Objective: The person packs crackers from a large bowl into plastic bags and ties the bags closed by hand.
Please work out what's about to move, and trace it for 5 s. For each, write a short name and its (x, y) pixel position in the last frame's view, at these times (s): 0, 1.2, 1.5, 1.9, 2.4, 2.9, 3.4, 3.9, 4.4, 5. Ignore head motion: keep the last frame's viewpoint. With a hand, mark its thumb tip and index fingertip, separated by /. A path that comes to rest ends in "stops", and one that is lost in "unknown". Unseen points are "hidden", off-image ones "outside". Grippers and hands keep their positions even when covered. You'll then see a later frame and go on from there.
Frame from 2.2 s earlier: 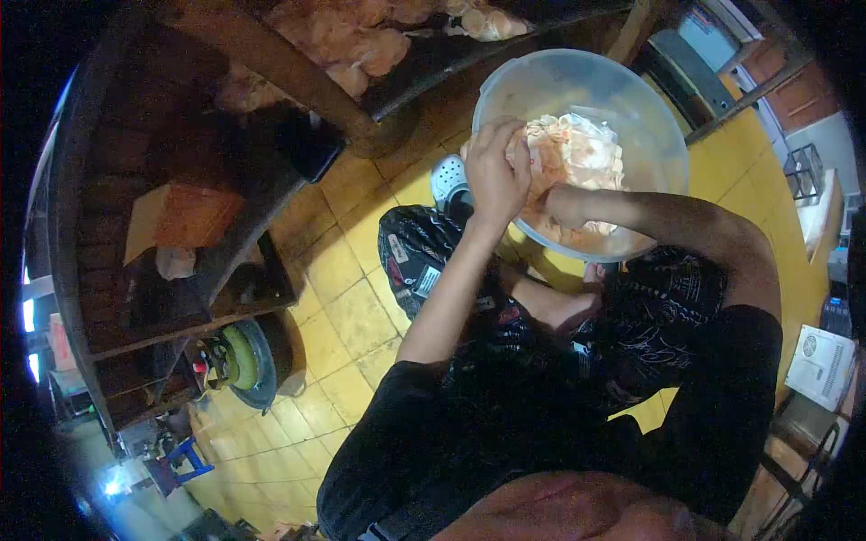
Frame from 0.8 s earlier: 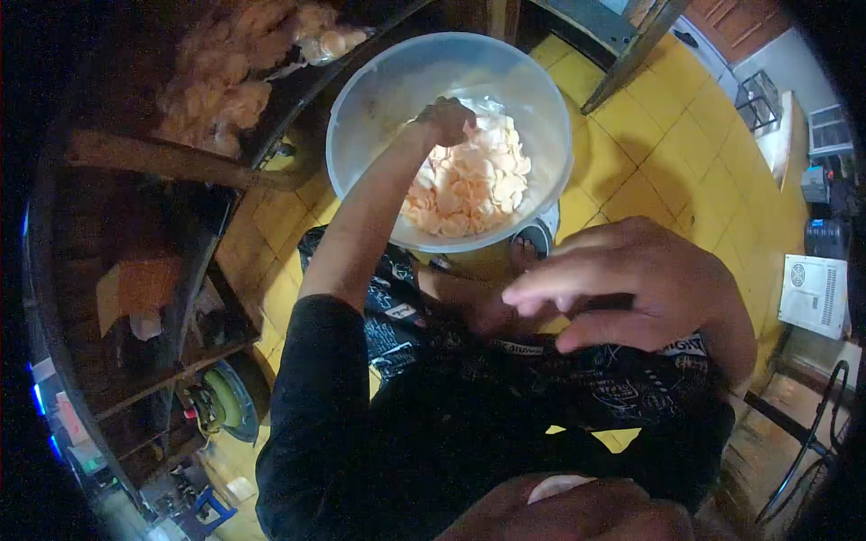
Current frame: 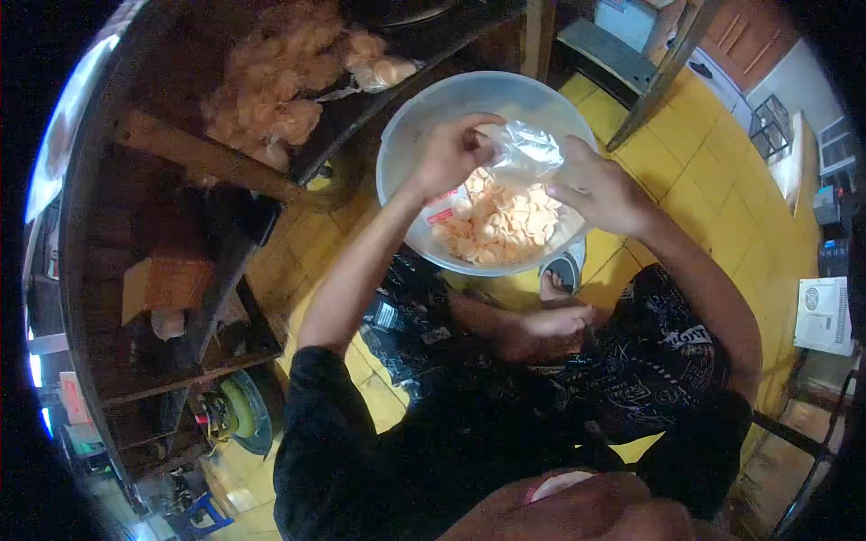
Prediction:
clear plastic bag: (520, 151) (410, 160) (431, 162) (473, 200) (448, 184) (439, 194) (447, 178) (474, 190) (463, 205) (475, 208)
handful of crackers: hidden hidden hidden hidden hidden (496, 237) (502, 146) (487, 157) (474, 169) hidden
left hand: (496, 152)/(503, 125) (434, 155)/(417, 136) (406, 135)/(395, 140) (451, 193)/(459, 168) (443, 184)/(444, 174) (436, 182)/(443, 171) (436, 169)/(440, 141) (486, 193)/(472, 143) (477, 168)/(472, 151) (457, 174)/(476, 151)
right hand: (553, 190)/(558, 143) (470, 130)/(482, 105) (468, 146)/(483, 151) (505, 187)/(494, 142) (516, 238)/(501, 185) (507, 260)/(509, 249) (494, 113)/(482, 123) (491, 176)/(469, 152) (494, 167)/(477, 153) (480, 167)/(481, 147)

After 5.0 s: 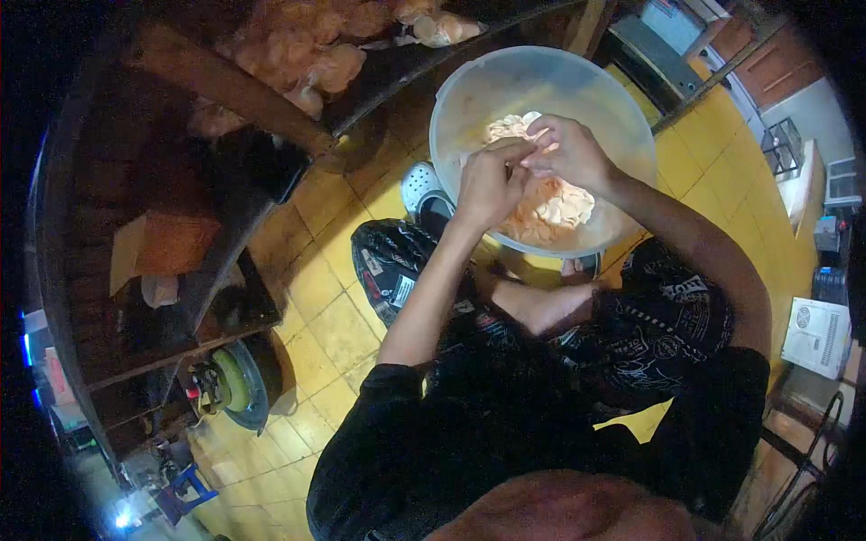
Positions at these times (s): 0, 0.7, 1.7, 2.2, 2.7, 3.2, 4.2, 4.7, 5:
clear plastic bag: (528, 192) (498, 167) (527, 184) (528, 183) (526, 180) (524, 183) (514, 197) (508, 178) (502, 166)
handful of crackers: hidden hidden (551, 144) (532, 154) (533, 160) hidden hidden hidden hidden
left hand: (510, 161)/(527, 145) (479, 144)/(493, 138) (525, 163)/(522, 146) (521, 163)/(524, 140) (506, 161)/(513, 156) (527, 157)/(530, 152) (502, 158)/(514, 148) (481, 156)/(496, 146) (480, 151)/(490, 142)
right hand: (528, 158)/(528, 141) (498, 220)/(502, 211) (556, 147)/(541, 131) (529, 162)/(525, 149) (534, 168)/(524, 145) (530, 167)/(525, 121) (514, 166)/(503, 162) (519, 171)/(520, 170) (520, 245)/(525, 246)

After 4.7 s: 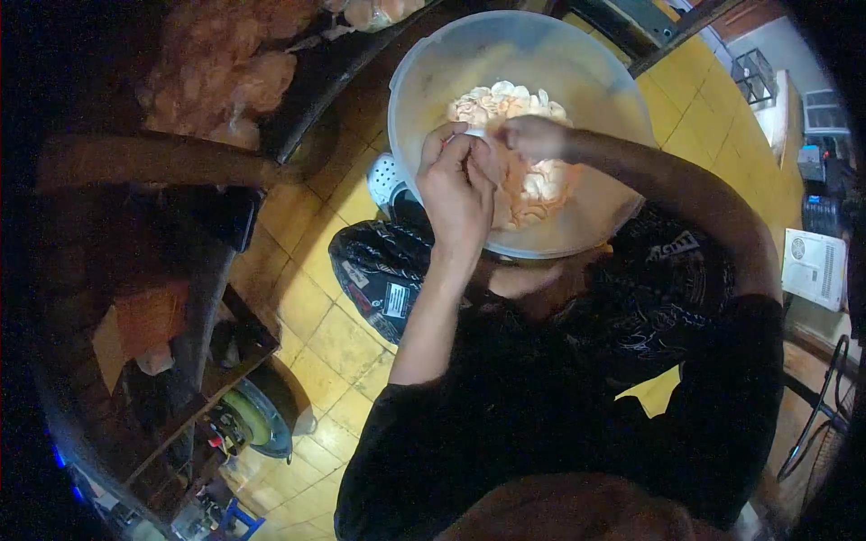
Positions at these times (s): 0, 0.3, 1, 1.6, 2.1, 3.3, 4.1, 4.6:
clear plastic bag: (495, 179) (485, 163) (496, 174) (518, 188) (520, 183) (528, 177) (518, 233) (517, 196)
handful of crackers: hidden hidden (538, 152) (524, 159) (510, 148) hidden hidden hidden
left hand: (459, 157)/(476, 143) (456, 150)/(466, 137) (463, 150)/(476, 151) (547, 168)/(526, 137) (526, 145)/(520, 130) (485, 151)/(495, 127) (536, 212)/(550, 204) (519, 212)/(513, 146)
right hand: (497, 153)/(497, 150) (508, 227)/(513, 225) (552, 169)/(551, 161) (539, 166)/(535, 163) (529, 176)/(511, 160) (543, 143)/(530, 129) (596, 33)/(549, 20) (524, 125)/(489, 163)

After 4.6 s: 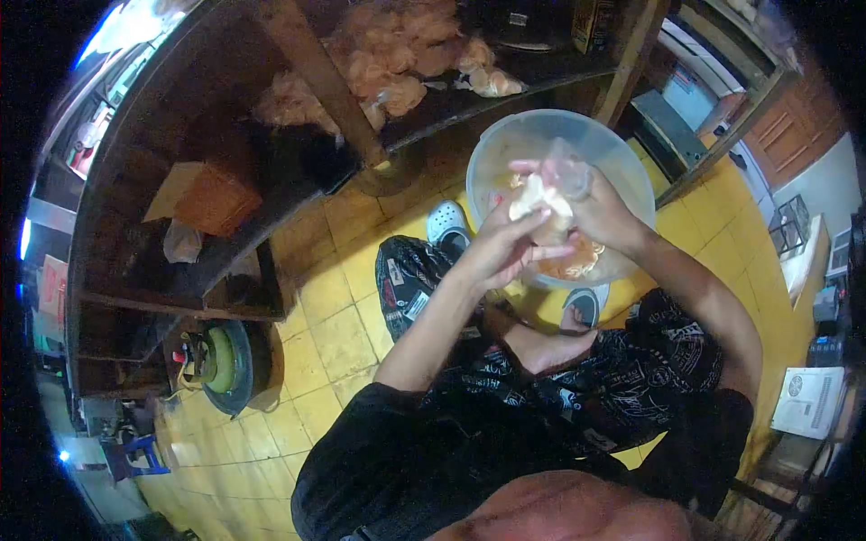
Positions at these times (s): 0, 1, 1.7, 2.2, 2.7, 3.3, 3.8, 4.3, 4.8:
clear plastic bag: (547, 206) (540, 240) (508, 168) (442, 158) (460, 148) (546, 208) (563, 183) (546, 195) (530, 207)
left hand: (545, 211)/(552, 186) (535, 207)/(544, 216) (497, 193)/(541, 197) (493, 177)/(506, 198) (484, 180)/(503, 179) (538, 195)/(527, 183) (543, 187)/(536, 177) (533, 187)/(536, 175) (541, 202)/(538, 185)
right hand: (560, 158)/(536, 181) (547, 139)/(516, 165) (508, 261)/(500, 244) (539, 153)/(539, 188) (540, 166)/(538, 159) (539, 179)/(541, 171) (549, 170)/(546, 160) (552, 185)/(541, 167) (546, 187)/(545, 179)

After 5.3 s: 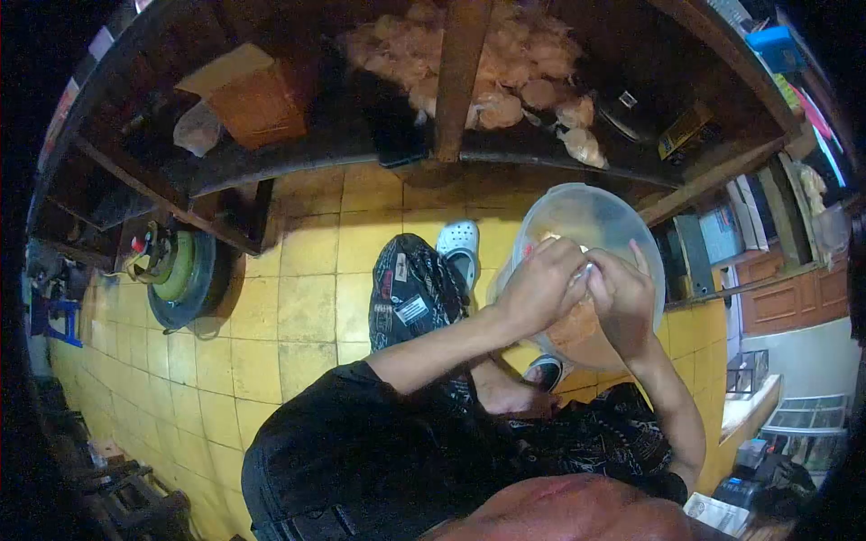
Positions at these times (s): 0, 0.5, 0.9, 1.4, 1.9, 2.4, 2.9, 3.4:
clear plastic bag: (585, 270) (612, 290) (618, 312) (602, 291) (592, 268) (613, 293) (548, 338) hidden
left hand: (586, 280)/(580, 265) (608, 304)/(605, 285) (607, 302)/(603, 294) (591, 266)/(591, 246) (586, 258)/(584, 245) (618, 290)/(627, 275) (569, 317)/(559, 320) (488, 193)/(486, 176)
right hand: (599, 270)/(594, 257) (616, 295)/(619, 289) (626, 309)/(623, 298) (620, 291)/(621, 274) (604, 266)/(608, 258) (627, 280)/(621, 278) (614, 291)/(607, 290) (597, 280)/(591, 264)

